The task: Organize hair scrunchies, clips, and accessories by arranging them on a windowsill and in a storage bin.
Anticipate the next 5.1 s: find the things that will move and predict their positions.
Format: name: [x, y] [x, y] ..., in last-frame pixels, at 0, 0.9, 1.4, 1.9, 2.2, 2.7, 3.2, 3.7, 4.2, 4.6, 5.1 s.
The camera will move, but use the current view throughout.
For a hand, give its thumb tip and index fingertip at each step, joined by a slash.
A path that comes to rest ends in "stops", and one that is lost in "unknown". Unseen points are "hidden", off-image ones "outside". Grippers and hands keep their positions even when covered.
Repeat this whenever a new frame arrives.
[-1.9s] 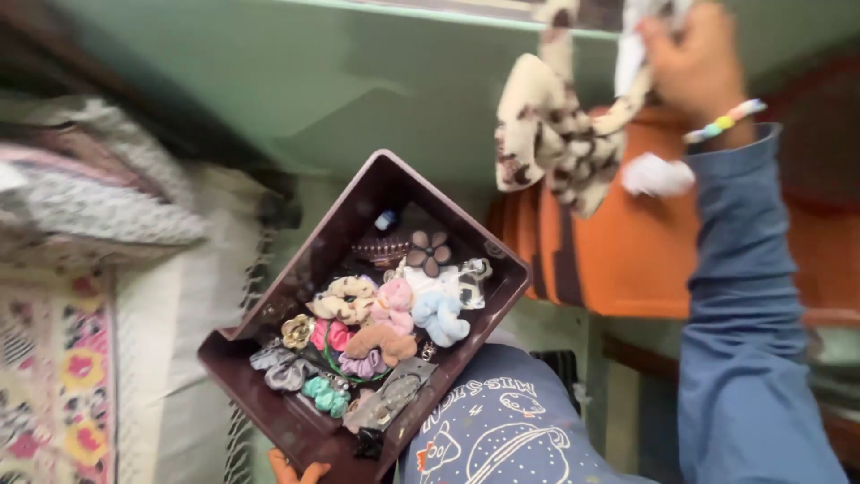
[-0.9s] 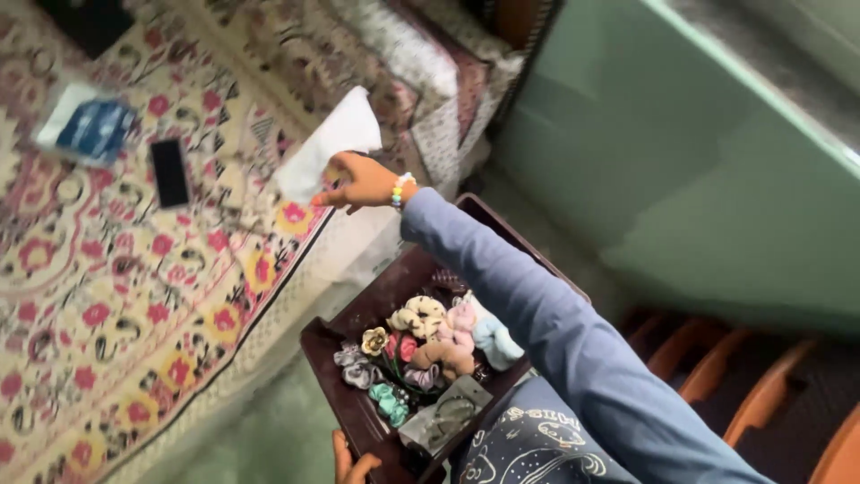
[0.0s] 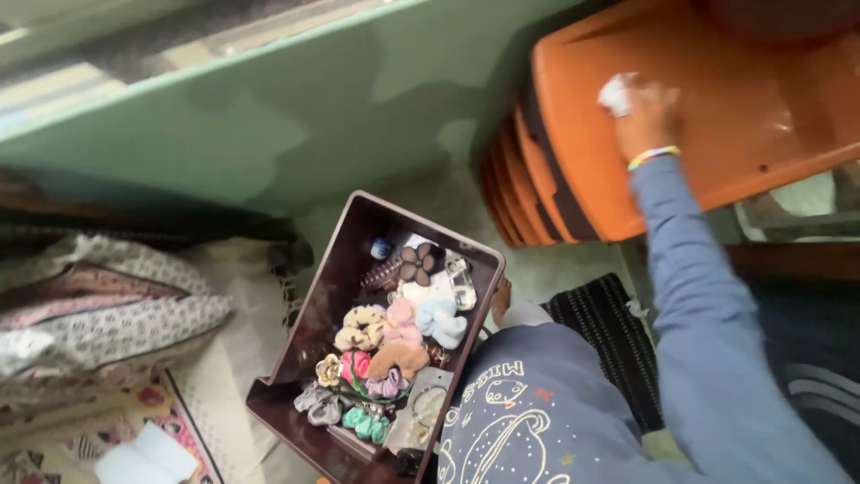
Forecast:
dark brown plastic storage bin: hidden [462, 237] [623, 196] [673, 166] [681, 164] [676, 157] [677, 149] [673, 144] [689, 155] [640, 139] [640, 139]
crumpled white tissue: [617, 94] [665, 252] [843, 253] outside outside outside outside [850, 248] [830, 161] [601, 88] [496, 232]
cream spotted fluffy scrunchie: [361, 327] [361, 327] [361, 327] [361, 327] [361, 327] [361, 327] [361, 327] [361, 327] [361, 327] [579, 92] [438, 245]
right hand: [612, 109]/[622, 84] [650, 262]/[664, 188] [820, 236]/[843, 217] outside outside outside outside [851, 231]/outside [784, 145]/[828, 149] [596, 101]/[608, 86] [479, 235]/[476, 220]

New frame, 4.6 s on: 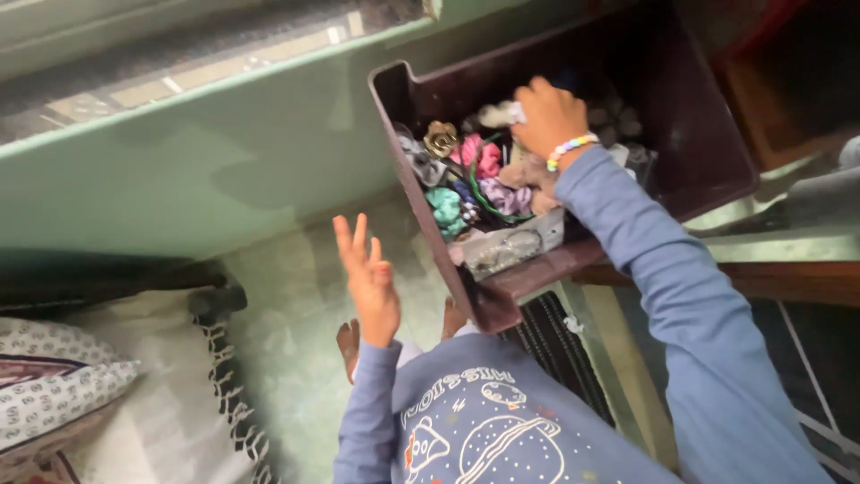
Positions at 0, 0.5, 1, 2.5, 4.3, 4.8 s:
crumpled white tissue: [512, 114] [422, 270] [281, 237] [154, 105] outside outside
cream spotted fluffy scrunchie: [497, 116] [328, 294] [269, 211] outside hidden hidden
left hand: [390, 262]/[344, 219] [336, 308]/[324, 247] [296, 232]/[304, 212] [111, 21]/[141, 2] unknown
right hand: [514, 123]/[523, 108] [403, 274]/[399, 259] [289, 271]/[271, 250] [146, 128]/[136, 110] outside outside

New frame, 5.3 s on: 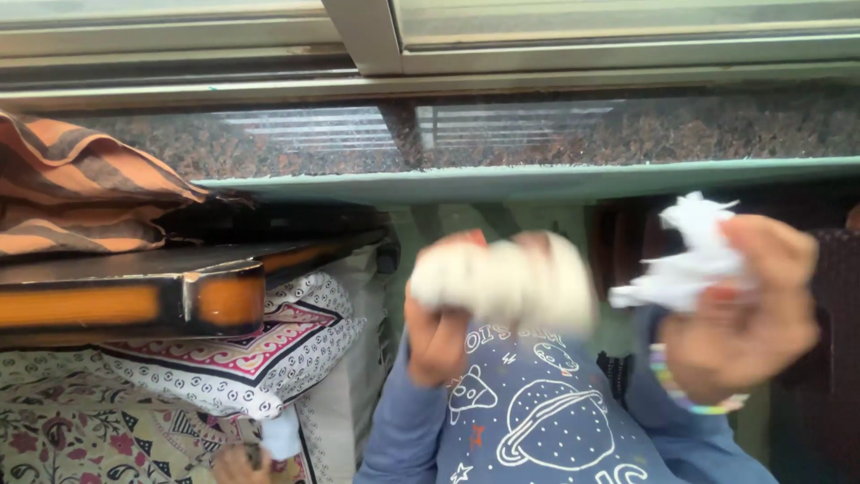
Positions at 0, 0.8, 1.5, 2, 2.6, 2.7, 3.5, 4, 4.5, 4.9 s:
crumpled white tissue: [688, 255] [599, 241] [475, 236] [451, 140] [441, 139] [446, 135] [496, 123] [820, 361] outside outside
cream spotted fluffy scrunchie: [504, 282] [526, 252] [423, 206] [396, 124] [386, 126] [389, 127] [432, 123] [690, 233] outside outside
left hand: [450, 346]/[456, 317] [485, 271]/[509, 250] [409, 208]/[382, 180] [374, 131]/[339, 109] [381, 141]/[340, 115] [382, 140]/[341, 115] [423, 135]/[392, 118] [686, 229]/[670, 212] outside outside
right hand: [713, 257]/[719, 219] [548, 270]/[531, 279] [443, 264]/[449, 189] [421, 135]/[427, 90] [414, 162]/[415, 115] [415, 166]/[419, 110] [485, 155]/[478, 127] [792, 361]/[811, 328] outside outside

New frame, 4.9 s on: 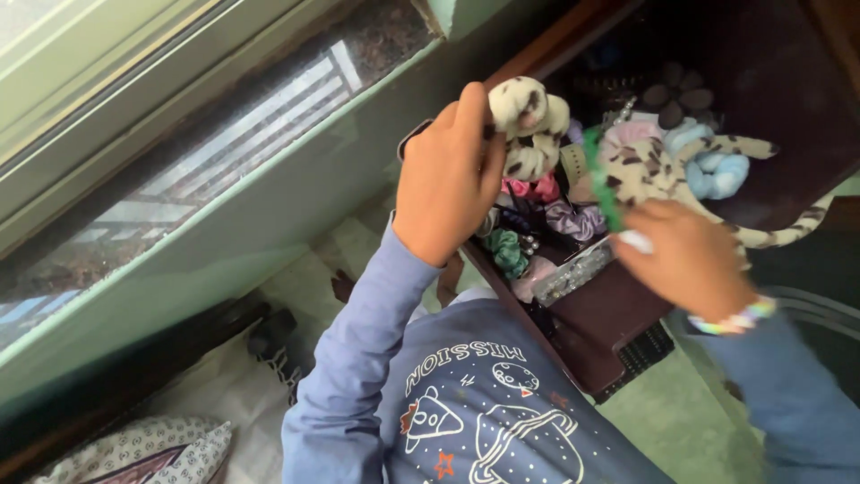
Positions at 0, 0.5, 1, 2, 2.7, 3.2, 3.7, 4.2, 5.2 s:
cream leopard-print bow scrunchie: [665, 188] [665, 188] [665, 188] [713, 113] [628, 155] stops
crumpled white tissue: [634, 242] [726, 242] [626, 231] [763, 134] [486, 238] outside [527, 98] [549, 121] [348, 111]
cream spotted fluffy scrunchie: [527, 128] [517, 149] [491, 156] [470, 147] [459, 161] [459, 161] [459, 161] [488, 149] [266, 70]
green wavy headband: [602, 181] [664, 165] [589, 171] [513, 226] stops
brown fluffy scrunchie: hidden [568, 201] [568, 201] [568, 201] [417, 253] outside outside [294, 1] [294, 1]
left hand: [501, 133]/[483, 111] [492, 148]/[475, 120] [448, 152]/[422, 145] [491, 227]/[483, 190] [388, 317]/[345, 251] [376, 56]/[354, 7] [366, 37]/outside [332, 72]/[275, 31] [274, 147]/[265, 122]
right hand: [615, 244]/[625, 231] [679, 230]/[675, 223] [597, 232]/[617, 212] [690, 171]/[740, 113] [502, 276]/[461, 254] [404, 10]/[401, 6] [492, 120]/[489, 95] [520, 129]/[528, 116] [335, 124]/[330, 84]

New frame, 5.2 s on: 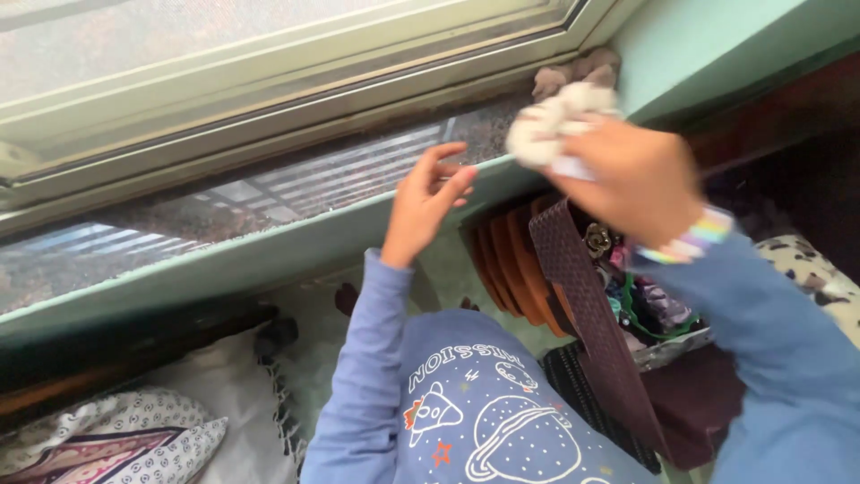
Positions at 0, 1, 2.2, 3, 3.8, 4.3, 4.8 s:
crumpled white tissue: [571, 167] [613, 73] [774, 221] [559, 118] [721, 189] [704, 231] [691, 264]
cream spotted fluffy scrunchie: [562, 124] [566, 81] [580, 54] stops
bright pink satin scrunchie: [619, 255] [619, 255] [691, 196] [506, 119] [493, 109] [495, 100] [505, 96]
left hand: [466, 172]/[458, 149] [557, 92]/[529, 54] [610, 229]/[591, 164] [491, 122]/[465, 104] [477, 113]/[465, 93] [468, 109]/[449, 89] [487, 114]/[471, 97]
right hand: [553, 173]/[567, 143] [583, 109]/[578, 88] [737, 192]/[736, 186] [545, 109]/[556, 107] [687, 191]/[680, 177] [656, 244]/[655, 240] [683, 288]/[670, 265]

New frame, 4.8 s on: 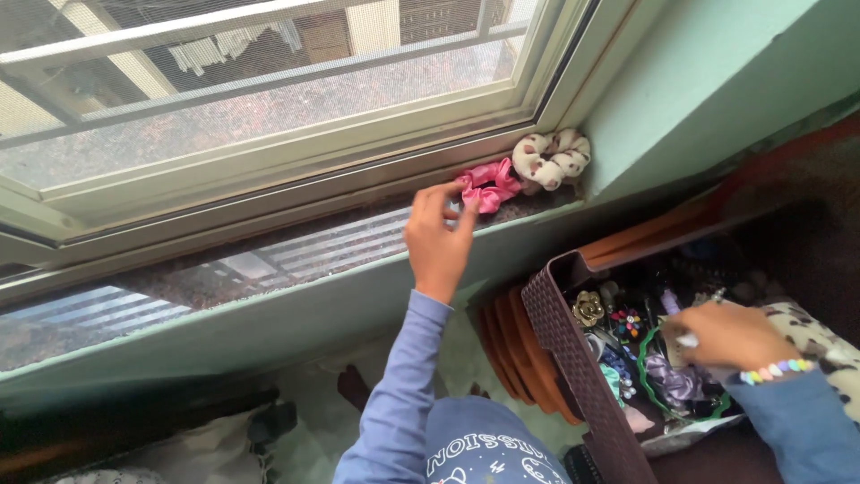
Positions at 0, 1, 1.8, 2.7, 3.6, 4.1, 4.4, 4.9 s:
crumpled white tissue: [687, 339] [676, 283] [562, 172] [680, 317] [697, 296] [566, 228] [494, 191] [680, 334]
grey satin scrunchie: hidden [607, 287] [491, 167] [484, 165] stops
mint green satin scrunchie: [611, 382] [611, 382] [611, 382] [611, 382] [606, 298] [431, 184] stops
left hand: [481, 202]/[466, 188] [597, 309]/[580, 284] [477, 186]/[452, 187] [520, 229]/[460, 171] [598, 299]/[587, 281] [416, 183]/[405, 190] [411, 183]/[402, 189] [405, 193]/[404, 188]
right hand: [681, 363]/[667, 339] [639, 289]/[633, 274] [534, 168]/[536, 158] [663, 322]/[653, 313] [656, 295]/[657, 281] [465, 192]/[461, 186] [497, 189]/[485, 172] [669, 338]/[653, 328]

